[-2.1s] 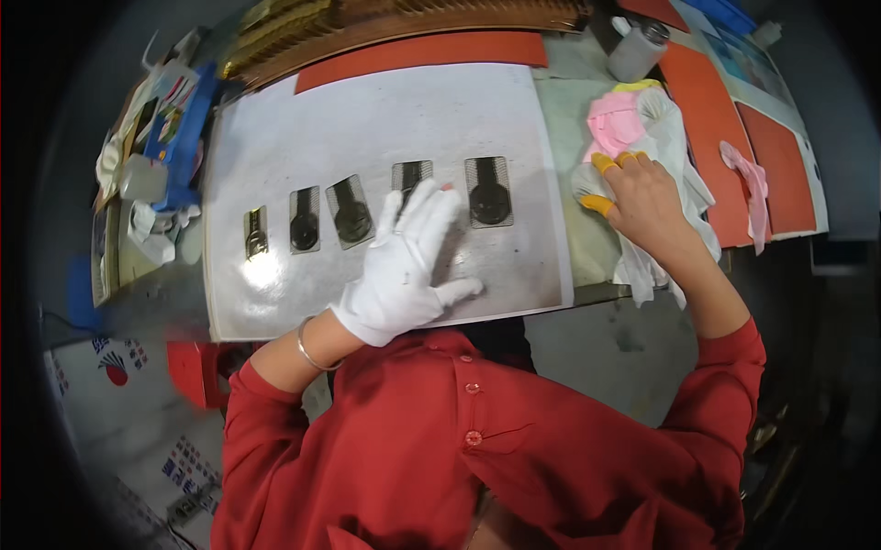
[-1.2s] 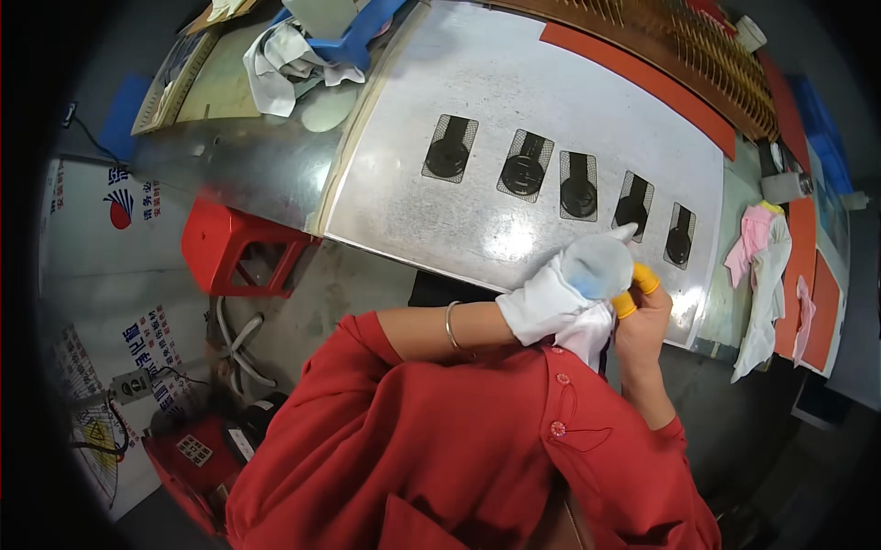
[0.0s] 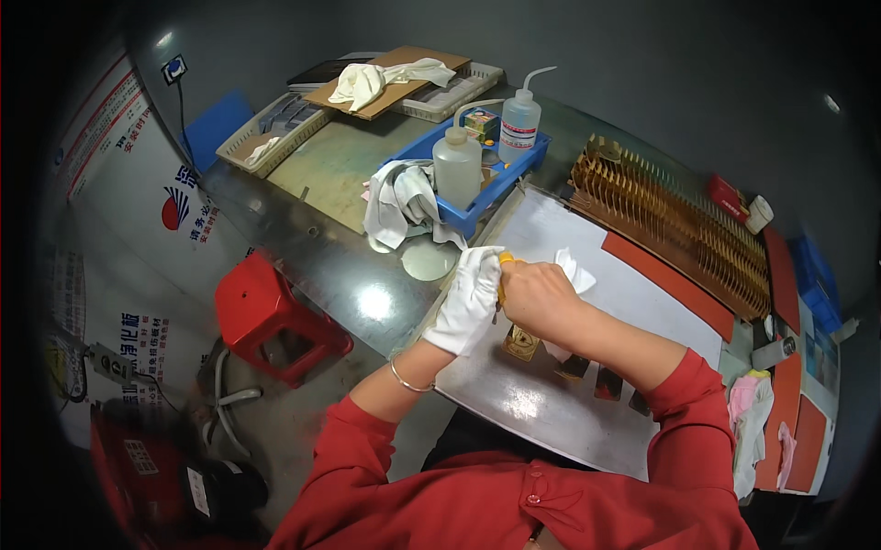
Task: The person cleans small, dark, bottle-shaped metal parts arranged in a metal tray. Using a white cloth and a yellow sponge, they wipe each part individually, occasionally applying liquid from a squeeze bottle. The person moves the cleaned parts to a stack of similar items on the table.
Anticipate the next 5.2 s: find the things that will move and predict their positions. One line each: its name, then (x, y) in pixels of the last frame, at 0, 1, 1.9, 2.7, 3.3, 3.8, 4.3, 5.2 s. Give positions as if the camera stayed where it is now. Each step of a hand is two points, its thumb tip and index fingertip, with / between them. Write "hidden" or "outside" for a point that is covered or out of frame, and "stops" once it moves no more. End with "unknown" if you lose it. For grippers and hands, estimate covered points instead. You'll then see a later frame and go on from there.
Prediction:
round wiping pad with white cloth: (551, 272) (515, 158) (581, 186) (729, 441) (729, 491) (688, 445) (679, 426) (669, 446)
left hand: (496, 262)/(502, 262) (481, 188)/(453, 159) (466, 167)/(431, 128) (748, 409)/(756, 407) (763, 400)/(769, 390) (649, 428)/(670, 385) (658, 426)/(672, 380) (654, 426)/(677, 379)
right hand: (500, 283)/(510, 284) (522, 108)/(509, 104) (598, 130)/(580, 135) (740, 422)/(744, 427) (741, 474)/(746, 467) (692, 418)/(696, 411) (680, 388)/(683, 385) (665, 414)/(674, 417)

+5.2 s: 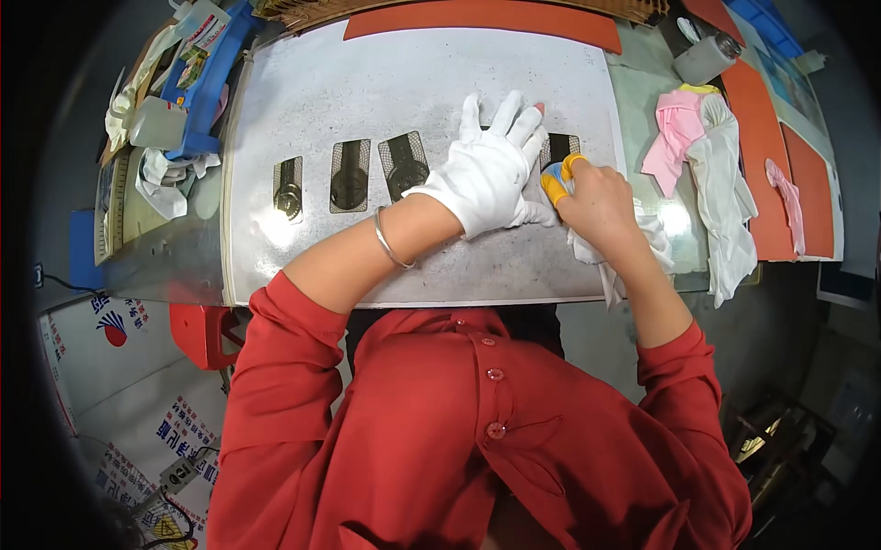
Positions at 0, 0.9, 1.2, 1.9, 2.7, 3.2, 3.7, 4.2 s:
round wiping pad with white cloth: (585, 227) (529, 192) (521, 184) (511, 256) (457, 174) (464, 246) (415, 192) (405, 202)
left hand: (541, 207)/(540, 129) (465, 205)/(445, 125) (461, 193)/(450, 116) (450, 217)/(453, 110) (406, 194)/(380, 117) (407, 214)/(391, 124) (341, 212)/(319, 138) (351, 203)/(343, 133)
right hand: (553, 183)/(575, 183) (494, 138)/(508, 133) (482, 133)/(499, 128) (485, 228)/(495, 221) (417, 134)/(431, 128) (423, 204)/(446, 202) (373, 149)/(392, 133) (362, 163)/(385, 156)

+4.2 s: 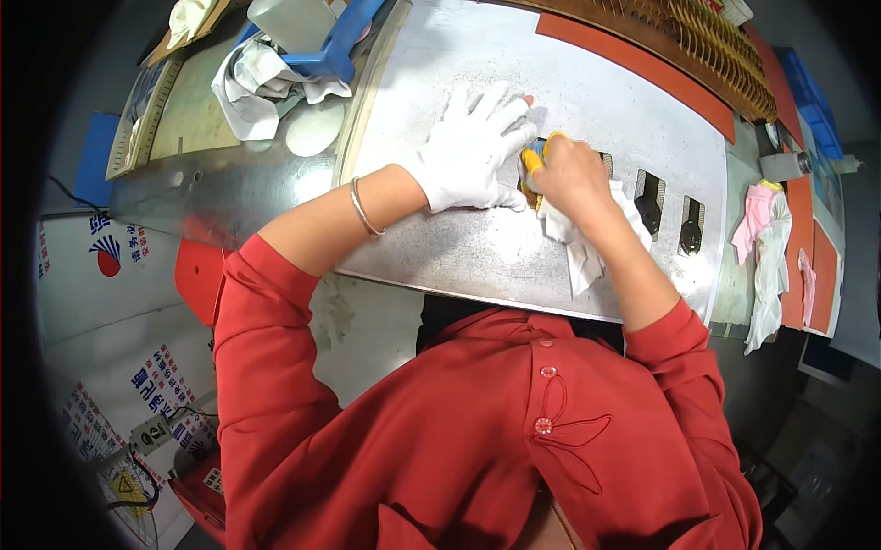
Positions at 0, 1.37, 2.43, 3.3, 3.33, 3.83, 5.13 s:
round wiping pad with white cloth: (564, 213) (492, 203) (705, 324) stops
left hand: (515, 197)/(530, 125) (439, 194)/(450, 116) (463, 191)/(472, 110) (678, 49)/outside (672, 57)/outside (525, 205)/(545, 124) (655, 32)/outside
right hand: (533, 161)/(552, 163) (459, 162)/(474, 161) (730, 286)/(726, 287) (730, 293)/(724, 288) (731, 294)/(726, 288) (737, 286)/(732, 280) (728, 294)/(724, 290)

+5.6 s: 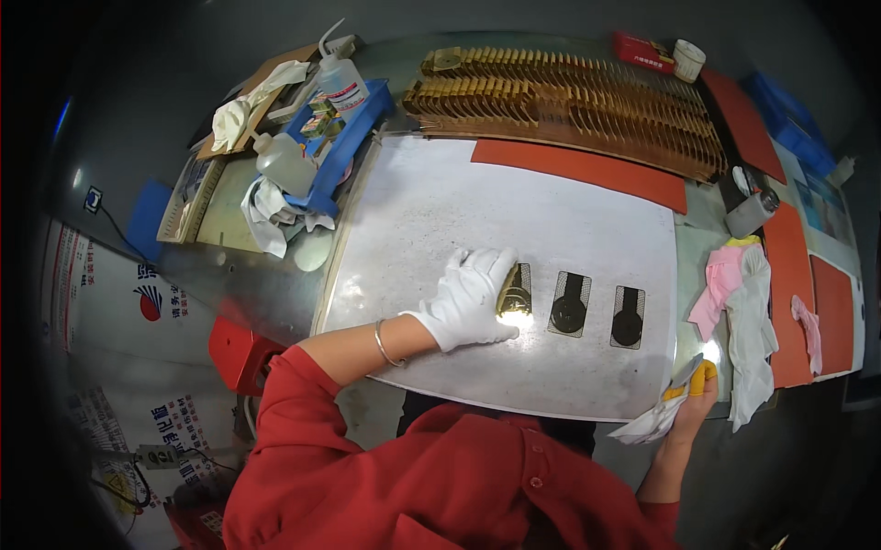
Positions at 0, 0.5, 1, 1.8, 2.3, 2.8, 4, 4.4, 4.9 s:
metal plate with dark bottle shape: (515, 293) (527, 240) hidden hidden hidden hidden hidden hidden hidden
metal plate with dark bottle shape: (628, 316) (628, 316) (628, 316) (628, 316) (628, 316) (628, 316) (629, 319) (535, 108) hidden
left hand: (513, 328)/(514, 256) (530, 262)/(529, 192) (565, 132)/(578, 79) (563, 334)/(579, 269) (567, 345)/(574, 277) (555, 133)/(560, 76) (622, 338)/(623, 282) (536, 136)/(538, 72) (525, 121)/(534, 58)

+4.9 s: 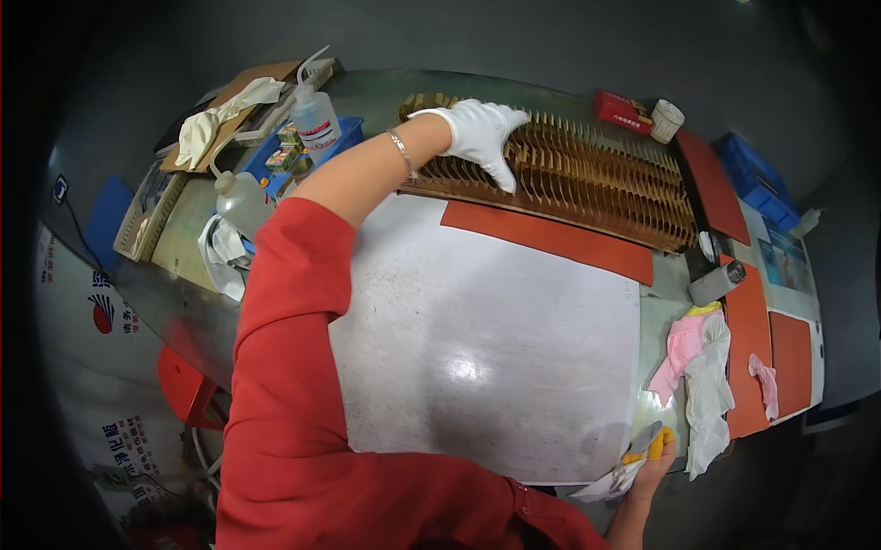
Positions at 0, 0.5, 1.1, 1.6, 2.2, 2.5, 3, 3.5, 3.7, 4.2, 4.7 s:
round wiping pad with white cloth: (622, 470) (622, 467) (617, 468) (616, 468) (615, 467) (618, 466) (622, 466) (630, 461) (633, 460) (639, 458) (631, 464)
left hand: (498, 186)/(514, 116) (468, 187)/(482, 124) (499, 194)/(505, 133) (519, 214)/(520, 132) (549, 401)/(581, 333) (518, 394)/(558, 332) (447, 397)/(498, 322) (380, 390)/(412, 312) (385, 370)/(386, 306) (378, 326)/(385, 306) (453, 348)/(448, 306)
right hand: (657, 430)/(650, 431) (654, 430)/(650, 428) (651, 429)/(649, 427) (650, 428)/(647, 426) (651, 423)/(646, 421) (651, 428)/(646, 423) (658, 423)/(651, 419) (663, 423)/(660, 416) (668, 422)/(664, 414) (672, 424)/(670, 414) (666, 426)/(663, 418)

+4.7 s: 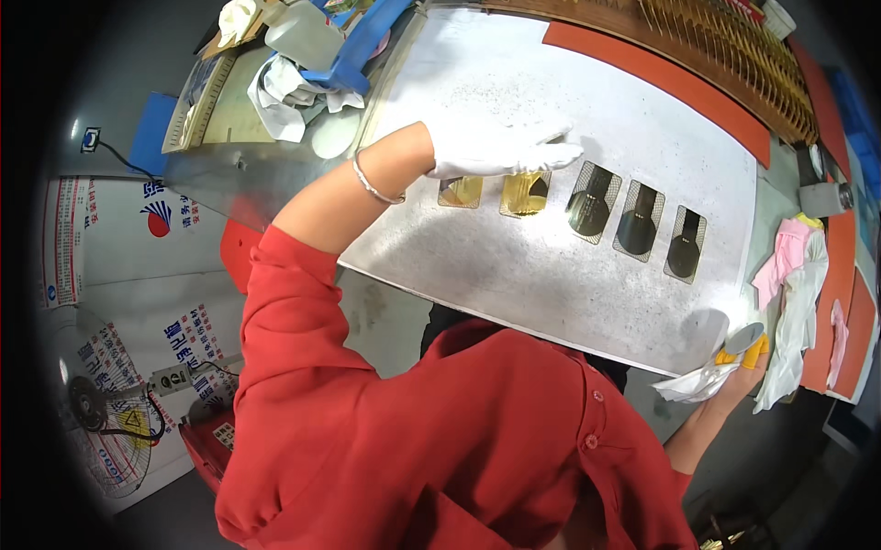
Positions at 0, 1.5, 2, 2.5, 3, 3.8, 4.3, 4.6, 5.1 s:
round wiping pad with white cloth: (710, 371) (705, 368) (705, 369) (750, 333) outside outside (508, 9) (763, 367) (767, 324)
translucent squeeze bottle with beige nozzle: (303, 36) (303, 36) (303, 36) (303, 36) (314, 30) (320, 30) (305, 34) stops
left hand: (570, 160)/(556, 127) (713, 225)/(684, 174) (758, 265)/(733, 199) (531, 139)/(492, 34) (340, 38)/(287, 34) (338, 41)/(308, 31) (293, 28)/(249, 14) (739, 212)/(777, 178) (798, 286)/(805, 285)
right hand: (755, 340)/(753, 329) (753, 336)/(748, 326) (748, 337)/(744, 328) (792, 271)/(784, 247) outside outside outside (801, 310)/(792, 302) (780, 288)/(784, 300)

